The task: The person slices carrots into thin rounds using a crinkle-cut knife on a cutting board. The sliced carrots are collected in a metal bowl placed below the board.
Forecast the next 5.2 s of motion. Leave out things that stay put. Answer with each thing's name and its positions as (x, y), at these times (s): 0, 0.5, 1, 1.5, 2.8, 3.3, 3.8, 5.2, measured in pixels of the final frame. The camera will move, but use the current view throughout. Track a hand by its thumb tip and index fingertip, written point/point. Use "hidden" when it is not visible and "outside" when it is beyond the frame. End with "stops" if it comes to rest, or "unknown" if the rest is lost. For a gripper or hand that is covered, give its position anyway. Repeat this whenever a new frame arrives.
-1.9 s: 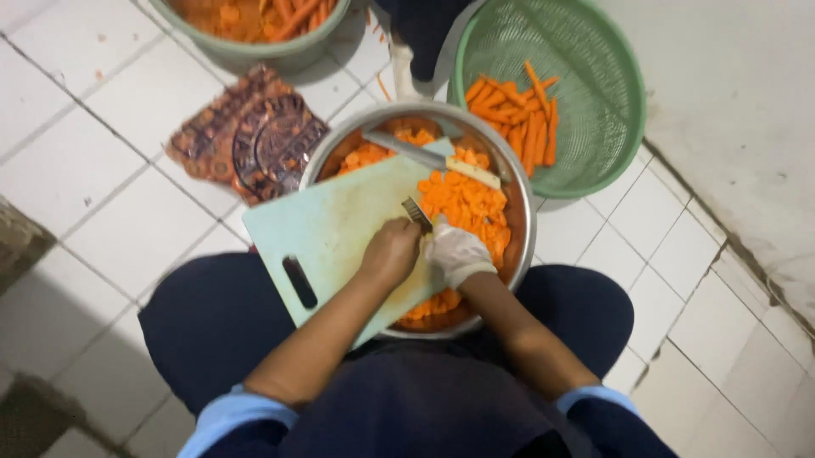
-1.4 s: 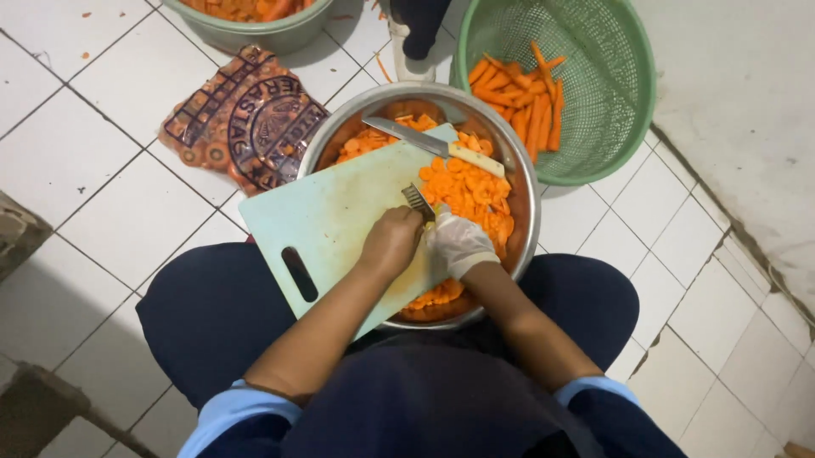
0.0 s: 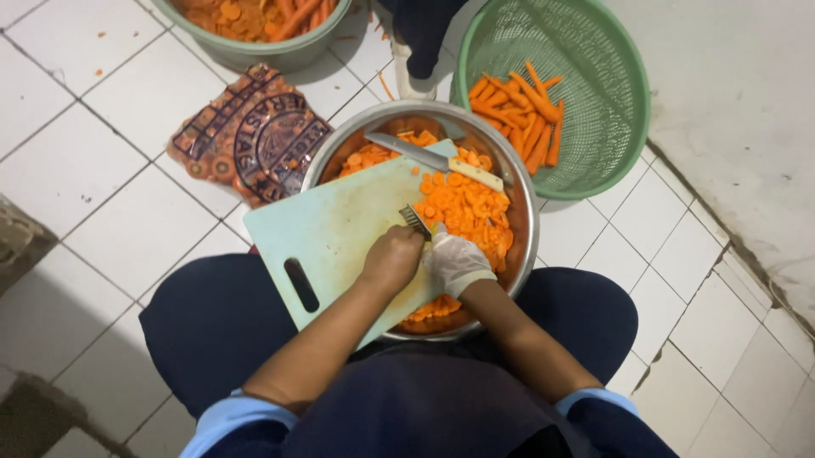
light green cutting board: (349, 239) (349, 239) (349, 239) (349, 239) (349, 239) (349, 239) (349, 239) (364, 248)
crinkle cutter with black handle: (416, 223) (420, 225) (447, 217) (558, 210) (542, 205) (503, 217) (604, 194) (473, 183)
pile of carrot slices: (458, 204) (458, 204) (458, 204) (458, 204) (458, 204) (458, 204) (471, 216) (449, 204)
left hand: (414, 243)/(414, 245) (415, 242)/(414, 245) (420, 247)/(419, 248) (360, 154)/(355, 134) (447, 214)/(452, 204) (419, 248)/(424, 239) (463, 265)/(474, 206) (299, 254)/(296, 261)
right hand: (433, 246)/(440, 224) (433, 245)/(440, 222) (449, 242)/(456, 218) (553, 230)/(567, 209) (539, 229)/(553, 206) (505, 239)/(517, 221) (577, 214)/(601, 200) (481, 206)/(486, 187)

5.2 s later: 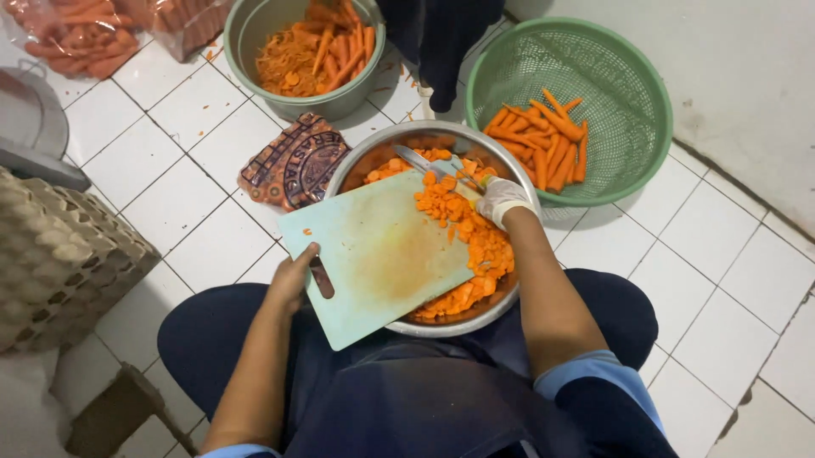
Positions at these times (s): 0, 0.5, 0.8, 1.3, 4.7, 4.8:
light green cutting board: (379, 252) (371, 230) (363, 228) (264, 265) (384, 232) (385, 231)
crinkle cutter with black handle: (469, 186) (500, 182) (468, 232) (462, 244) (516, 171) (518, 167)
knife with cream handle: (439, 174) (475, 158) (443, 189) (459, 210) (465, 155) (465, 155)
pile of carrot slices: (448, 206) (462, 196) (490, 219) (490, 219) hidden hidden
left hand: (317, 247)/(317, 257) (308, 185)/(309, 190) (299, 184)/(307, 187) (135, 277)/(151, 300) (316, 178)/(312, 206) (317, 182)/(321, 208)
right hand: (476, 205)/(483, 190) (495, 204)/(508, 188) (474, 235)/(476, 213) (455, 264)/(468, 232) (518, 177)/(523, 181) (524, 175)/(529, 175)

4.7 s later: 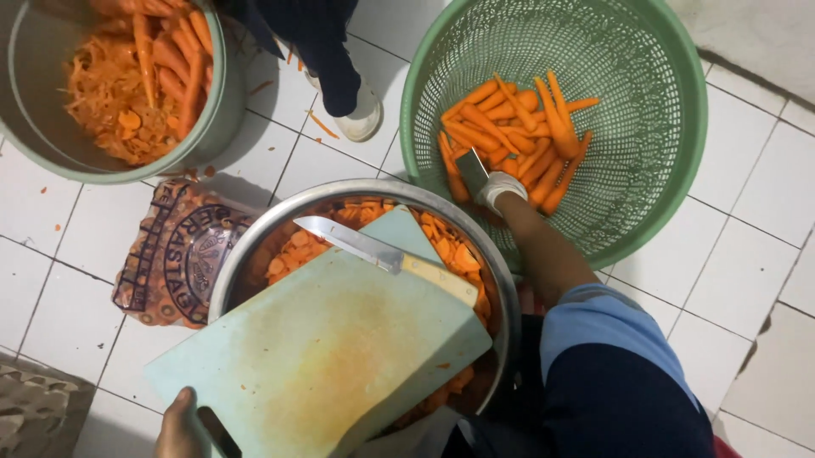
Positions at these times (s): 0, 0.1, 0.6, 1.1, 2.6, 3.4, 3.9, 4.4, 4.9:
crinkle cutter with black handle: (472, 173) (475, 166) (486, 176) (479, 178) hidden (451, 284) stops
knife with cream handle: (392, 260) (392, 260) (392, 260) (392, 260) (361, 286) (362, 344) (363, 336) (368, 298) (275, 324)
large thick carrot: (564, 135) (564, 135) (564, 135) (452, 148) (293, 407) (281, 411) (290, 398) (293, 388) (237, 395)
tapered peeled carrot: hidden hidden hidden (514, 254) (481, 333) stops
left hand: (184, 386)/(204, 404) (189, 388)/(216, 405) (189, 392)/(202, 380) (166, 402)/(92, 413) (296, 457)/(275, 407) (279, 387)/(268, 377) (301, 386)/(290, 340) (311, 385)/(259, 342) (235, 453)/(216, 398)
right hand: (477, 198)/(485, 192) (484, 192)/(490, 182) (499, 198)/(514, 172) (446, 266)/(474, 232) (363, 334)/(379, 302) (368, 386)/(391, 361) (376, 372)/(395, 340) (368, 347)/(403, 307) (276, 359)/(279, 289)

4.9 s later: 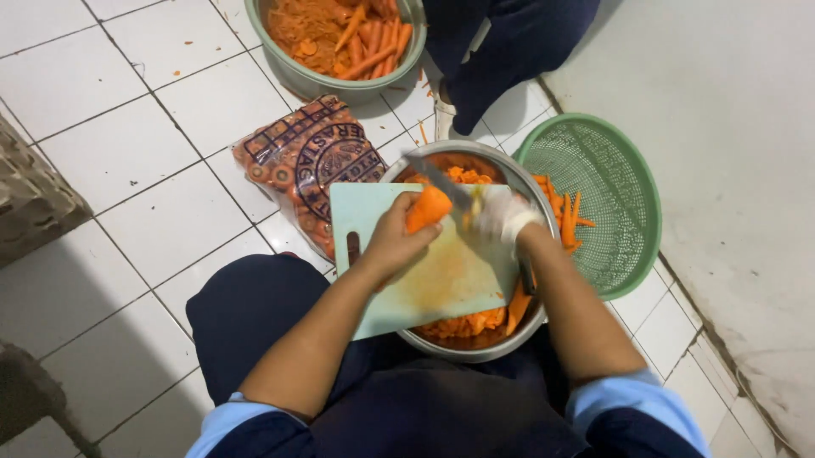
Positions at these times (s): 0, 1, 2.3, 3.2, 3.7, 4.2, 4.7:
knife with cream handle: (452, 191) (447, 247) (446, 223) (439, 227) (432, 227) (437, 202) (436, 201)
large thick carrot: (422, 214) (431, 231) (445, 230) (439, 241) (439, 243) (446, 228) (443, 228)
left hand: (441, 231)/(428, 201) (460, 263)/(442, 220) (472, 242)/(460, 218) (467, 256)/(441, 230) (466, 262)/(447, 230) (477, 267)/(431, 198) (469, 254)/(439, 221)
right hand: (456, 205)/(472, 170) (462, 289)/(466, 274) (458, 274)/(465, 262) (441, 283)/(453, 264) (441, 286)/(455, 263) (428, 279)/(443, 255) (433, 279)/(443, 264)

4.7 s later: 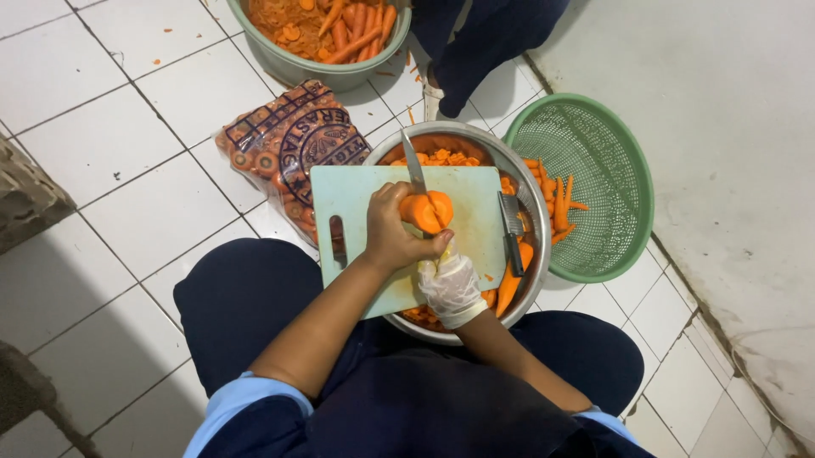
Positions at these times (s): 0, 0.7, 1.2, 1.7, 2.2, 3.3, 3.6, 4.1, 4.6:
crinkle cutter with black handle: (511, 225) (511, 225) (511, 225) (511, 225) (514, 211) (454, 232) (441, 225) (467, 234) (451, 242)
knife with cream handle: (420, 186) (412, 198) (419, 197) (468, 191) stops
large thick carrot: (424, 210) (421, 219) (426, 217) (402, 235) (427, 245) (411, 245) (408, 251) (427, 259) (429, 263)
left hand: (450, 236)/(419, 203) (435, 236)/(417, 211) (449, 243)/(413, 220) (424, 238)/(399, 234) (432, 253)/(434, 228) (439, 241)/(445, 238) (441, 246)/(443, 240) (445, 255)/(447, 246) (452, 263)/(448, 253)
right hand: (418, 264)/(429, 250) (424, 269)/(432, 250) (420, 260)/(420, 259) (450, 218)/(465, 213) (502, 235)/(513, 223) (458, 251)/(465, 254) (444, 262)/(451, 265) (473, 252)/(481, 246) (451, 270)/(462, 265)

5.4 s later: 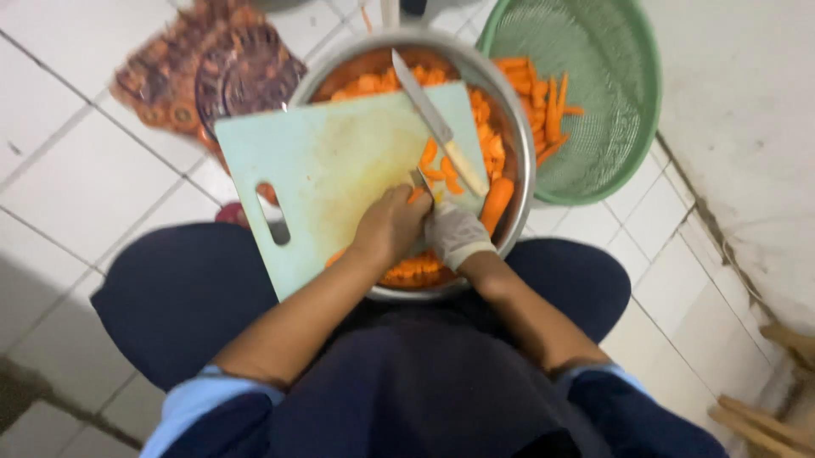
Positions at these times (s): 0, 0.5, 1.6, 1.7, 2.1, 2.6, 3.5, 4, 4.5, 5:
crinkle cutter with black handle: (422, 186) (435, 188) (430, 180) (415, 174) (438, 187) (426, 179) (418, 169) (429, 179) (429, 173) (432, 179)
large thick carrot: (382, 224) (384, 213) (384, 211) (379, 214) (386, 211) (396, 211) (385, 211) stops
left hand: (422, 215)/(420, 209) (406, 208)/(415, 200) (411, 197)/(415, 199) (415, 195)/(418, 196) (404, 192)/(408, 200) (409, 199)/(411, 196) (416, 187)/(412, 188) (411, 189)/(413, 194) (409, 181)/(411, 186) (406, 186)/(409, 193)
right hand: (421, 217)/(430, 218) (441, 224)/(452, 213) (445, 205)/(456, 196) (429, 205)/(444, 191) (450, 209)/(458, 201) (439, 202)/(450, 184) (428, 190)/(444, 185) (429, 195)/(446, 206) (439, 201)/(453, 207) (434, 205)/(451, 207)

